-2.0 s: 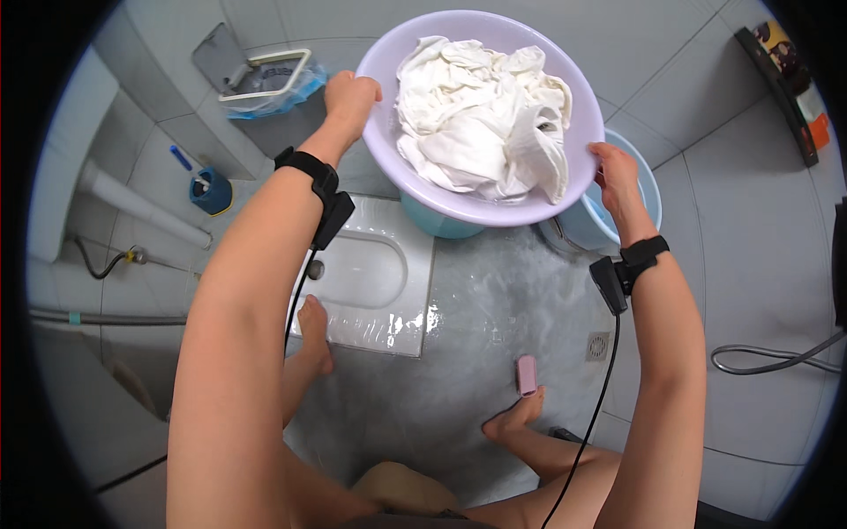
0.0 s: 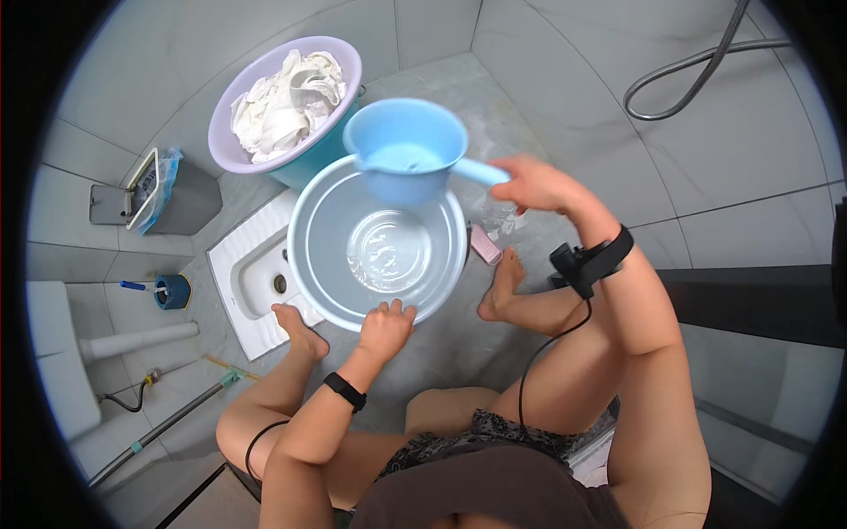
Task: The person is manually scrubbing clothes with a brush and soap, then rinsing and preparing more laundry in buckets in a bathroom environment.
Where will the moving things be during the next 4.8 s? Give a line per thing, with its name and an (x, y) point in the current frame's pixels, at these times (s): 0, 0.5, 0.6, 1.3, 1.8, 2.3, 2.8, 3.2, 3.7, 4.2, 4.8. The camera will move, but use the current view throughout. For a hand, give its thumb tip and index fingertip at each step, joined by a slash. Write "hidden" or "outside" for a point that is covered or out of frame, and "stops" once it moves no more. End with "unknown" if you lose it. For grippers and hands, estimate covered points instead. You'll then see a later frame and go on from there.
pale blue basin: (377, 243) (363, 254) (361, 254) (353, 264) stops
blue water ladle: (408, 151) (558, 214) (558, 215) (549, 223) stops
pink scrub brush: (483, 245) (483, 245) (483, 245) (501, 198) (516, 156) (420, 181) (398, 224) (402, 233) (425, 212) (466, 277) (461, 272)
green detergent pouch: hidden hidden hidden hidden (315, 492) (315, 492) (333, 476) (339, 459) (262, 369) (135, 245) (362, 270)
small white screw cap: hidden hidden hidden hidden (345, 519) (354, 507) (363, 496) (322, 466) (193, 389) hidden (354, 206)
left hand: (408, 328)/(405, 316) (420, 321)/(413, 309) (420, 320)/(412, 308) (344, 331)/(342, 307) (362, 296)/(358, 282) (290, 496)/(284, 489) (358, 487)/(357, 480) (332, 464)/(327, 461) (222, 367)/(212, 368) (53, 216)/(52, 208) (356, 228)/(336, 210)
right hand: (483, 200)/(479, 187) (525, 235)/(534, 242) (529, 241)/(542, 245) (467, 257)/(472, 241) (533, 147)/(514, 140) (425, 163)/(404, 161) (398, 201)/(383, 200) (401, 206)/(388, 206) (429, 189)/(417, 188) (462, 264)/(482, 261) (348, 199)/(372, 186)

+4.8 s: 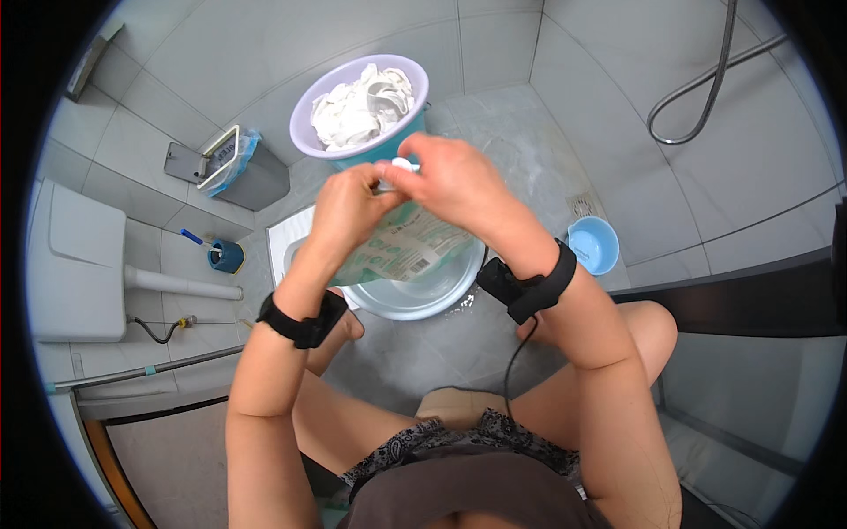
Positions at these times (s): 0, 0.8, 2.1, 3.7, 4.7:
green detergent pouch: (404, 238) (391, 247) (481, 126) (542, 156) (389, 225)
small white screw cap: (401, 165) (364, 197) hidden (585, 213) (357, 165)
left hand: (403, 195)/(389, 180) (392, 213)/(382, 198) (615, 214)/(616, 183) (570, 84)/(545, 69) (379, 189)/(369, 165)
right hand: (399, 166)/(421, 164) (377, 206)/(368, 182) (463, 251)/(453, 223) (577, 211)/(576, 196) (378, 175)/(367, 159)

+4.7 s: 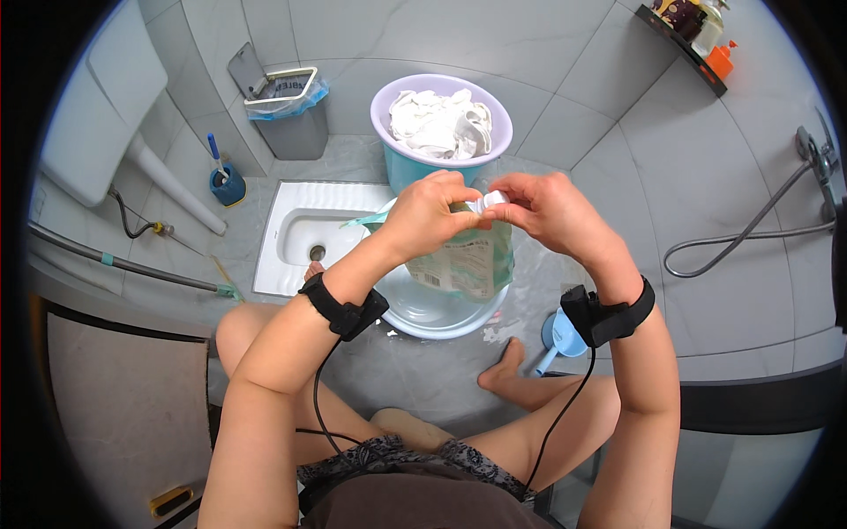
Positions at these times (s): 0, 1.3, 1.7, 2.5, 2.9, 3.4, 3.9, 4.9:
lilac basin of white laundry: (441, 120) (448, 125) (441, 126) (518, 126) (565, 206) (532, 239) (548, 221) (548, 221)
green detergent pouch: (457, 254) (438, 275) (437, 268) (437, 268) (437, 268) (437, 268) (446, 270) (413, 84)
small white screw cap: (494, 200) hidden hidden hidden hidden hidden hidden (396, 193)
left hand: (483, 224)/(480, 198) (447, 232)/(437, 220) (378, 124)/(371, 126) (457, 86)/(452, 88) (508, 190)/(499, 192) (504, 214)/(496, 217) (437, 281)/(439, 268) (464, 22)/(444, 32)
right hand: (498, 216)/(491, 195) (505, 147)/(512, 158) (503, 141)/(508, 148) (601, 152)/(596, 154) (608, 251)/(612, 257) (570, 277)/(569, 287) (566, 246)/(567, 249) (402, 170)/(380, 168)

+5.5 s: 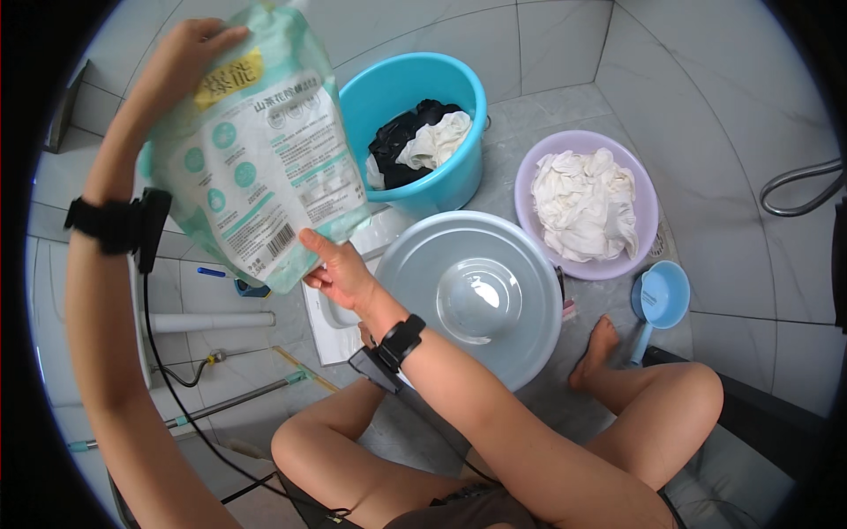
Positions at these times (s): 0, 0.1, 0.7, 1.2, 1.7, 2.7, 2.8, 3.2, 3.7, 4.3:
green detergent pouch: (254, 152) (272, 165) (319, 166) (321, 161) (301, 155) (200, 239) (162, 241) (232, 480) outside (163, 477)
small white screw cap: hidden hidden hidden hidden hidden (470, 46) outside (485, 138) (479, 166) (216, 125)
left hand: (244, 34)/(231, 47) (279, 54)/(263, 59) (356, 76)/(351, 67) (359, 94)/(358, 81) (312, 67)/(302, 64) (217, 95)/(225, 92) (220, 93)/(230, 90) (309, 220)/(320, 194) (300, 258)/(312, 232) (160, 253)/(173, 227)
right hand: (304, 234)/(294, 235) (297, 249)/(289, 248) (271, 243)/(254, 255) (256, 235)/(248, 256) (257, 230)/(252, 232) (461, 48)/(448, 35) outside (481, 148)/(452, 111) (491, 178)/(500, 154) (200, 152)/(249, 131)

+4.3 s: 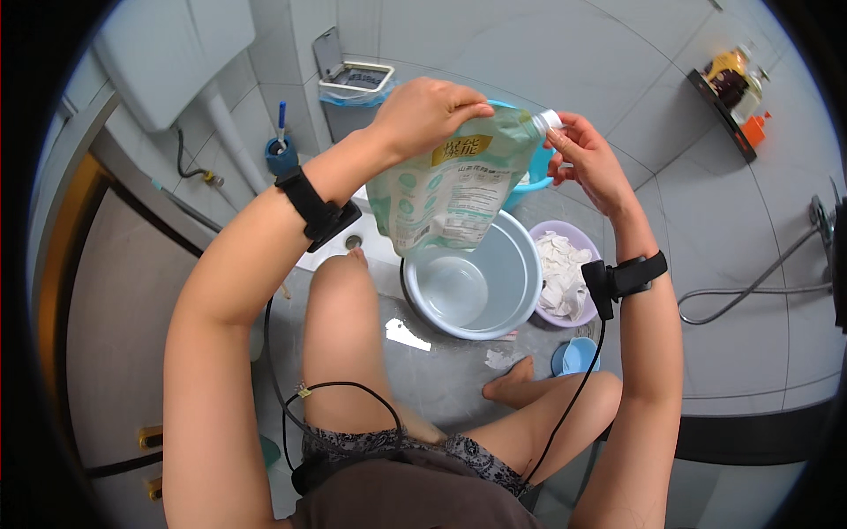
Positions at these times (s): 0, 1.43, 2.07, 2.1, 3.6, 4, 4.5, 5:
blue water ladle: (576, 358) (576, 358) (576, 358) (576, 358) (597, 318) (661, 299) (687, 304) (662, 268)
green detergent pouch: (450, 183) (245, 408) (245, 408) (245, 408) hidden hidden hidden hidden
left hand: (486, 114)/(481, 108) (206, 403)/(199, 402) (453, 242)/(446, 216) (482, 244)/(472, 221) unknown
right hand: (550, 126)/(544, 129) (561, 234)/(556, 236) (514, 335)/(527, 337) (522, 341)/(537, 343) (550, 326)/(554, 330) (625, 317)/(622, 312) (657, 320)/(654, 318) (634, 318)/(632, 307)

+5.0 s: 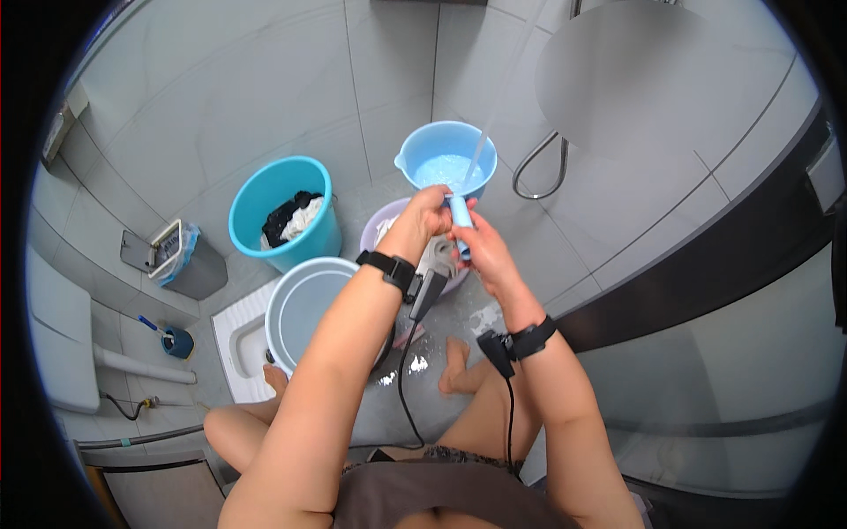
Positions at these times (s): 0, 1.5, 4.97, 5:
blue water ladle: (447, 159) (450, 206) (497, 309) (495, 310)
left hand: (453, 189)/(462, 194) (449, 236)/(455, 238) (486, 323)/(478, 309) (486, 324)/(477, 310)
right hand: (457, 228)/(455, 217) (540, 66)/(541, 56) (443, 242)/(443, 237) (439, 240)/(439, 235)

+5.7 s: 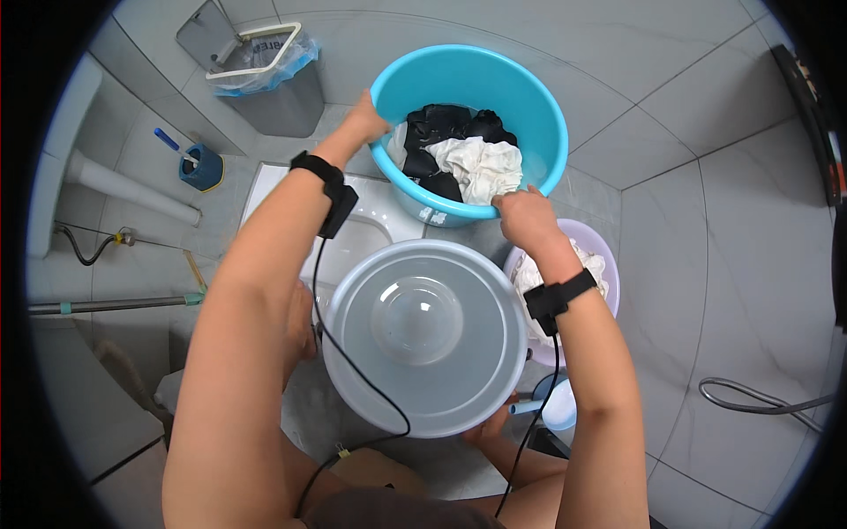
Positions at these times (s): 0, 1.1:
left hand: (395, 117)/(375, 89) (368, 138)/(364, 95)
right hand: (509, 217)/(500, 211) (493, 209)/(472, 180)

